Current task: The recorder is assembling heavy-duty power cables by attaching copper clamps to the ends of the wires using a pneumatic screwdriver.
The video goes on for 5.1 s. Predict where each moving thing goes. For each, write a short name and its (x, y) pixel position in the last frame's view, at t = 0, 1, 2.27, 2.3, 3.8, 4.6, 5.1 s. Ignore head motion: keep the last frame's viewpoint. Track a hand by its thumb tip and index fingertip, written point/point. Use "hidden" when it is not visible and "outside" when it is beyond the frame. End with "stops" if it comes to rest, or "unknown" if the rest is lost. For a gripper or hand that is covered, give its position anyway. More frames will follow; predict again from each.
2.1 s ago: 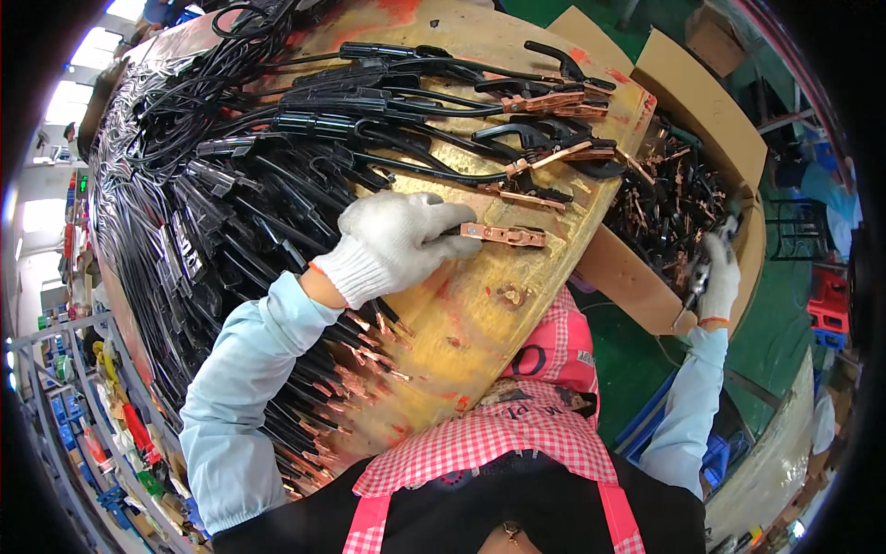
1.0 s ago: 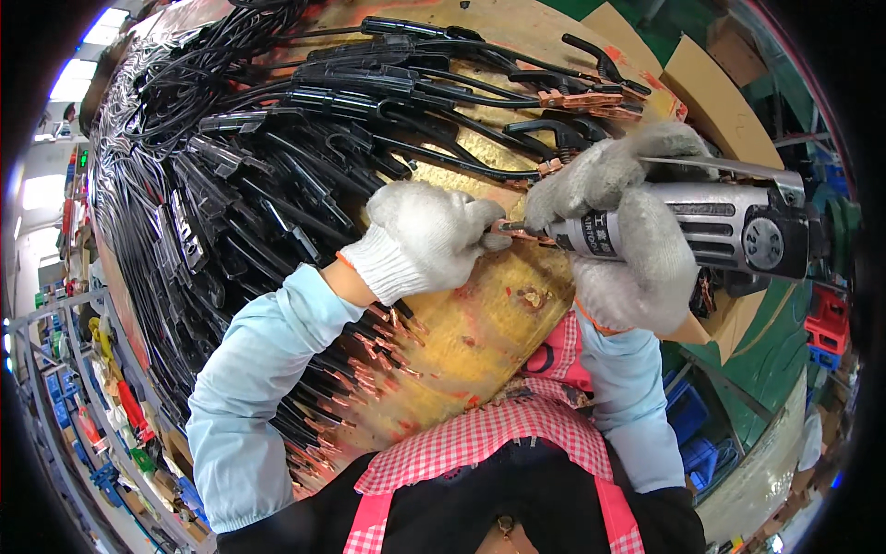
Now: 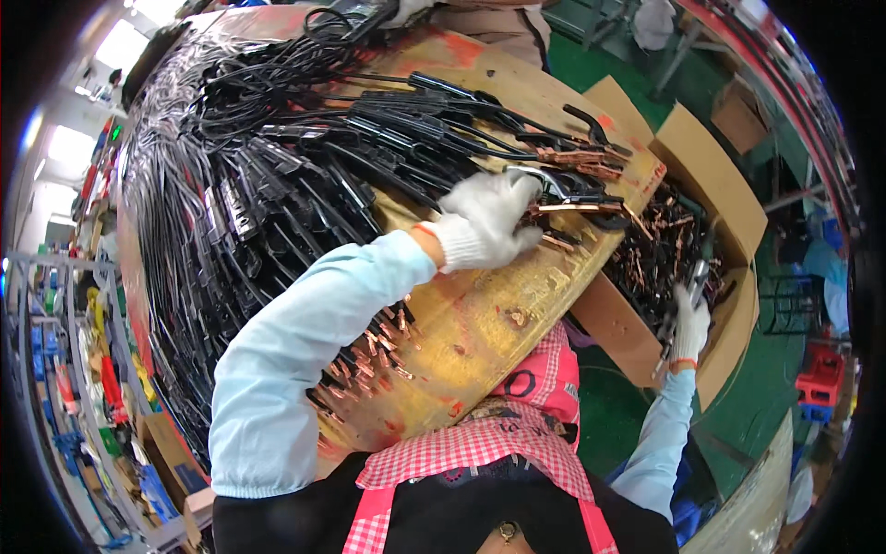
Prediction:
silver pneumatic screwdriver: (694, 288) hidden (681, 308) stops
left hand: (527, 229)/(525, 191) (540, 409)/(540, 395) (550, 202)/(534, 193) (541, 213)/(529, 201) (462, 338)/(482, 328) (409, 234)/(405, 229) (418, 240)/(399, 232)
right hand: (675, 281)/(681, 289) (497, 263)/(494, 242) (491, 279)/(512, 255) (508, 277)/(530, 257) (414, 260)/(393, 233) (533, 242)/(527, 235) (610, 266)/(618, 262)

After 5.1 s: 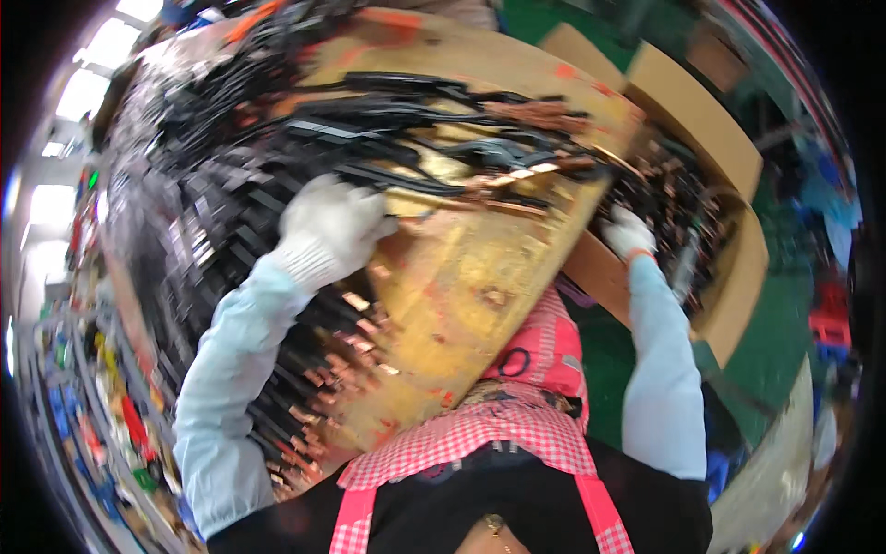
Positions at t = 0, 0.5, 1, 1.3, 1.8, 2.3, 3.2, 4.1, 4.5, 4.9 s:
silver pneumatic screwdriver: (687, 266) (687, 266) (687, 266) (687, 266) (687, 266) (687, 266) (687, 266) (687, 266) (690, 265) (704, 236)
copper clamp with black lever: hidden hidden hidden hidden (611, 218) (444, 235) (434, 236) (449, 234) (457, 227) (460, 225)
black cable with copper lug: (385, 222) (404, 225) (420, 218) (425, 207) (408, 225) (410, 227) (405, 235) (397, 232) (408, 223) (411, 220)
left hand: (386, 226)/(364, 221) (389, 233)/(374, 233) (400, 226)/(385, 225) (403, 216)/(395, 213) (403, 235)/(407, 219) (408, 238)/(411, 229) (397, 244)/(396, 235) (402, 253)/(402, 219) (417, 243)/(413, 218) (424, 238)/(420, 212)
right hand: (604, 224)/(613, 218) (606, 232)/(622, 224) (631, 245)/(641, 237) (667, 224)/(665, 216) (608, 240)/(589, 223) (431, 255)/(439, 222) (429, 250)/(428, 223) (542, 210)/(562, 175) (680, 256)/(704, 248) (724, 222)/(713, 215)

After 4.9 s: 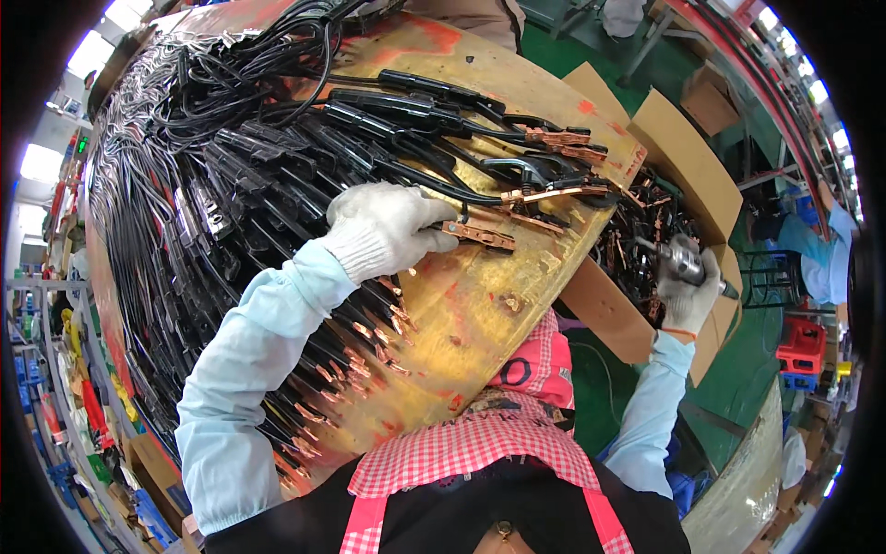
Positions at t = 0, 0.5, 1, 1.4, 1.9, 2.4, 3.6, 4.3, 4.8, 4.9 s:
silver pneumatic screwdriver: (687, 263) (592, 172) (563, 185) (583, 188) (685, 283) (694, 295) (684, 307) (676, 328) (661, 340) (658, 345)
copper clamp with black lever: (479, 235) (483, 239) (479, 237) (485, 238) (469, 243) (478, 197) (523, 178) stops
black cable with copper lug: (431, 226) (444, 233) (444, 232) (445, 229) (421, 230) (412, 178) (454, 162) stops
left hand: (443, 245)/(437, 220) (439, 247)/(428, 236) (438, 247)/(435, 232) (439, 244)/(432, 236) (432, 240)/(420, 222) (422, 199)/(420, 174) (430, 195)/(446, 153) (663, 346)/(658, 318) (648, 364)/(648, 335) (642, 366)/(648, 340)
right hand: (705, 251)/(695, 245) (531, 174)/(524, 160) (518, 178)/(522, 140) (527, 187)/(529, 164) (680, 260)/(677, 266) (607, 231)/(628, 203) (677, 305)/(677, 291) (607, 345)/(637, 312) (593, 365)/(621, 324) (590, 367)/(619, 326)

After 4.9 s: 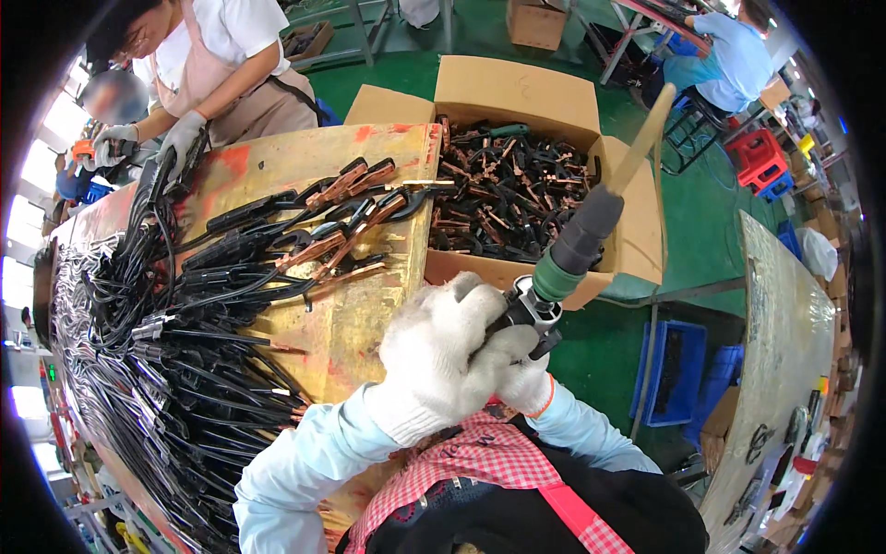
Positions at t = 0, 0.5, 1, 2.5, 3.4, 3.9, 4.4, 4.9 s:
silver pneumatic screwdriver: (527, 305) (512, 305) (507, 305) (502, 306) (594, 231) (584, 243) stops
copper clamp with black lever: hidden hidden hidden hidden hidden hidden (577, 231) (371, 289)
left hand: (508, 342)/(498, 314) (487, 341)/(478, 320) (487, 339)/(474, 323) (486, 338)/(470, 331) (422, 357)/(401, 335) (427, 453)/(402, 440) (266, 345)/(261, 331) (275, 435)/(254, 412)
right hand: (465, 369)/(475, 314) (448, 368)/(462, 324) (452, 361)/(463, 324) (440, 367)/(455, 318) (586, 244)/(607, 224) (560, 240)/(570, 218) (561, 203)/(551, 207) (375, 285)/(370, 281)

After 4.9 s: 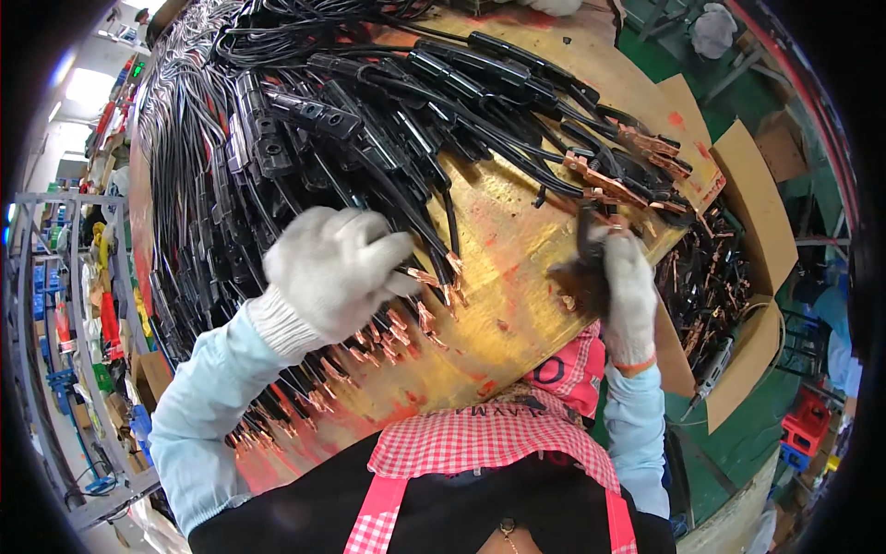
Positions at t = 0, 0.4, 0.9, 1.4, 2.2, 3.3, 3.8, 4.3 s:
copper clamp with black lever: (598, 242) (600, 245) (614, 268) (564, 254) (556, 256) (561, 265) (549, 257) (538, 256)
black cable with copper lug: (453, 244) (454, 253) (520, 222) (530, 222) (527, 240) (530, 241) (528, 242) (519, 247)
left hand: (406, 292)/(405, 251) (410, 258)/(412, 250) (503, 229)/(498, 217) (527, 234)/(531, 222) (517, 240)/(512, 235) (519, 242)/(514, 242) (515, 246)/(512, 240) (512, 249)/(502, 249)
right hand: (609, 245)/(598, 233) (606, 243)/(588, 232) (616, 265)/(615, 247) (547, 263)/(562, 238) (549, 269)/(553, 233) (542, 282)/(562, 247) (523, 271)/(547, 238) (531, 273)/(545, 240)

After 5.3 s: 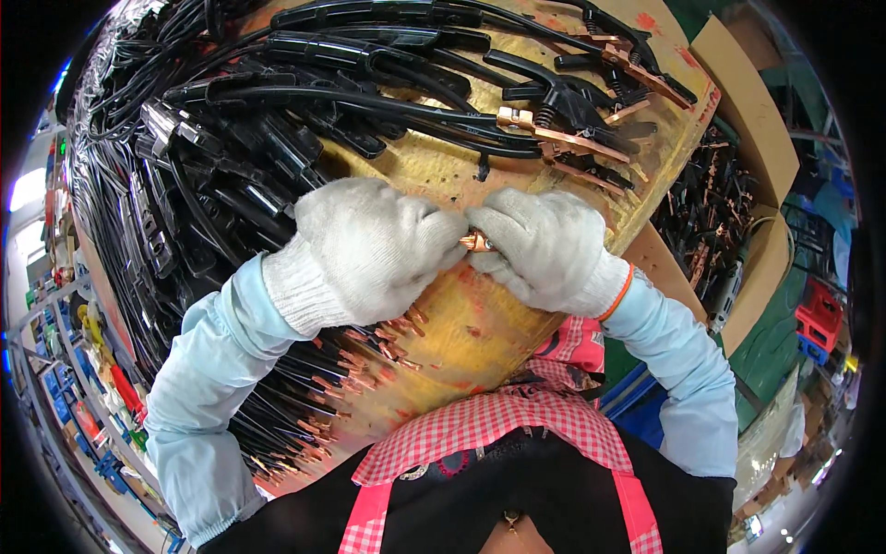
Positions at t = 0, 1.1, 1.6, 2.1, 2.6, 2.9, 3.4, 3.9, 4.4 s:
green-handled manual screwdriver: hidden hidden hidden (717, 130) (780, 179) (688, 274) (637, 289) (623, 218) (632, 242)
copper clamp with black lever: (483, 242) (480, 242) (508, 256) (491, 268) (526, 243) (525, 224) (532, 226) (527, 222) (526, 218)
black cable with copper lug: (458, 241) (461, 240) (440, 244) (423, 264) (470, 238) (468, 222) (476, 227) (468, 220) (464, 215)
left hand: (427, 256)/(431, 235) (437, 255)/(434, 244) (456, 270)/(470, 211) (441, 282)/(450, 233) (474, 260)/(472, 219) (475, 243)/(464, 210) (477, 248)/(464, 211) (478, 239)/(470, 202) (475, 234)/(467, 196)
right hand: (473, 262)/(483, 228) (471, 260)/(484, 231) (652, 237)/(663, 221) (711, 126)/(728, 131) (767, 182)/(782, 173) (696, 328)/(727, 275) (650, 325)/(676, 282) (694, 160)/(698, 48) (691, 256)/(710, 111)

